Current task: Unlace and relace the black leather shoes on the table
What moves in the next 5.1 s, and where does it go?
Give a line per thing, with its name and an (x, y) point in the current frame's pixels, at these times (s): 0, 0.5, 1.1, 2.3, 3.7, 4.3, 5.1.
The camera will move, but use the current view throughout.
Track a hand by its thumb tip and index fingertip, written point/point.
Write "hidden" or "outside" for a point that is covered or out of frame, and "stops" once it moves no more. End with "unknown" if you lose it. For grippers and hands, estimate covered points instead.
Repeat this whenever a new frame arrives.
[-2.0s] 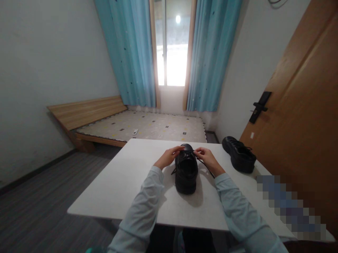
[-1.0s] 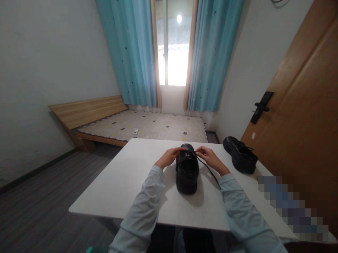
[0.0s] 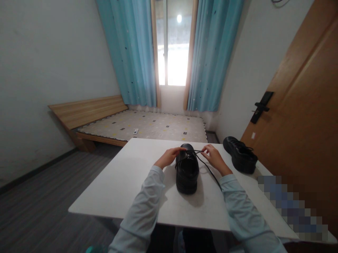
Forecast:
black shoelace: (200, 152) (201, 151) (201, 153) (199, 153) (203, 151) (204, 143) (197, 153)
right hand: (201, 152)/(202, 153) (204, 150)/(207, 151) (205, 147)/(207, 147) (200, 153)/(202, 155) (211, 148)/(213, 150) (212, 145)/(213, 146) (192, 160)/(190, 150)

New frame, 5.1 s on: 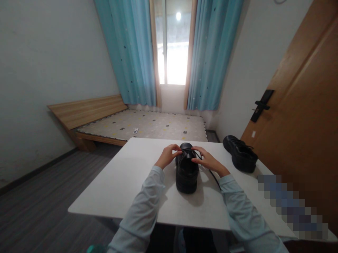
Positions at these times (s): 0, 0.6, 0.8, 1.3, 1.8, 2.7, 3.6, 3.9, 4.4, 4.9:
black shoelace: (197, 153) (194, 152) (194, 152) (192, 151) (191, 151) (184, 150) (180, 148) (179, 147) (179, 151) (177, 147)
left hand: (182, 152)/(181, 152) (181, 151)/(181, 152) (181, 150)/(180, 151) (183, 150)/(181, 151) (183, 151)/(180, 150) (180, 153)/(180, 151) (177, 145)/(175, 146) (179, 148)/(177, 149) (178, 155)/(179, 153) (177, 147)/(175, 148)

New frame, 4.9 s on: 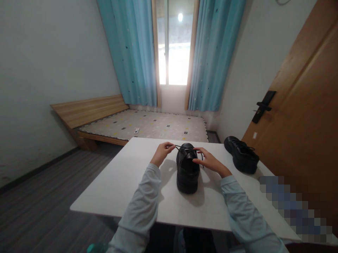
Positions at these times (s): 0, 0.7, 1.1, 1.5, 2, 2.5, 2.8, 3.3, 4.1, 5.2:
black shoelace: (177, 147) (173, 142) (170, 140) (170, 139) (184, 144) (189, 149) (198, 146) (200, 147) (198, 150) (194, 151)
left hand: (177, 146)/(175, 147) (168, 140)/(168, 143) (165, 139)/(165, 142) (163, 137)/(163, 139) (182, 145)/(182, 144) (190, 153)/(190, 150) (180, 144)/(181, 142) (181, 151)/(181, 150) (179, 149)/(179, 150) (176, 153)/(177, 151)
right hand: (192, 160)/(193, 149) (193, 160)/(193, 150) (192, 160)/(193, 150) (192, 160)/(193, 150) (191, 154)/(191, 146) (190, 152)/(187, 150) (203, 144)/(201, 142) (204, 144)/(204, 146) (190, 154)/(193, 144) (189, 157)/(192, 150)

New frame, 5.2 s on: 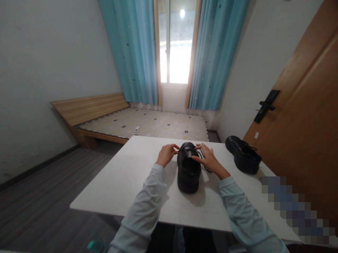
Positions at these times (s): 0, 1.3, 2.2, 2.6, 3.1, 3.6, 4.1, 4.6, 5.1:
black shoelace: (196, 150) (175, 151) (175, 143) (172, 144) (168, 143) (174, 151) (171, 145) (171, 150) (171, 147)
left hand: (178, 152)/(179, 150) (169, 136)/(169, 139) (176, 145)/(174, 146) (170, 136)/(169, 139) (170, 137)/(168, 139) (178, 153)/(176, 150) (171, 147)/(170, 147) (178, 152)/(169, 150) (176, 146)/(169, 151)

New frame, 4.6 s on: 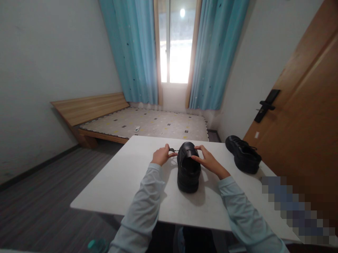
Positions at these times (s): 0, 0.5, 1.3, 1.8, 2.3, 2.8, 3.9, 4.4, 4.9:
black shoelace: (171, 150) (170, 147) (168, 151) (160, 149) (156, 151) (138, 151) (132, 155) stops
left hand: (177, 152)/(169, 150) (176, 145)/(169, 150) (171, 149)/(166, 152) (161, 151)/(156, 153) (157, 153)/(152, 153) (143, 151)/(138, 149) (194, 163)/(194, 163) (194, 168)/(193, 167) (195, 165)/(194, 166)

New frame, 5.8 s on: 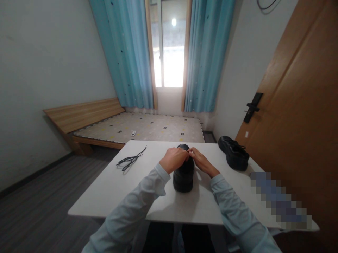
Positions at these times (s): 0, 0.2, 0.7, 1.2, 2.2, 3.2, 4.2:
gray insole: hidden hidden (184, 158) (184, 161) (170, 161) (188, 153) (134, 153)
left hand: (185, 157)/(186, 161) (185, 166)/(186, 159) (183, 160)/(183, 160) (182, 161)/(184, 160) (143, 164)/(146, 160) (177, 163)/(177, 160) (129, 153)/(128, 148)
right hand: (190, 152)/(187, 153) (189, 153)/(187, 153) (188, 153)/(187, 152) (188, 153)/(187, 153) (187, 154)/(187, 153) (190, 149)/(190, 146) (188, 153)/(186, 151)

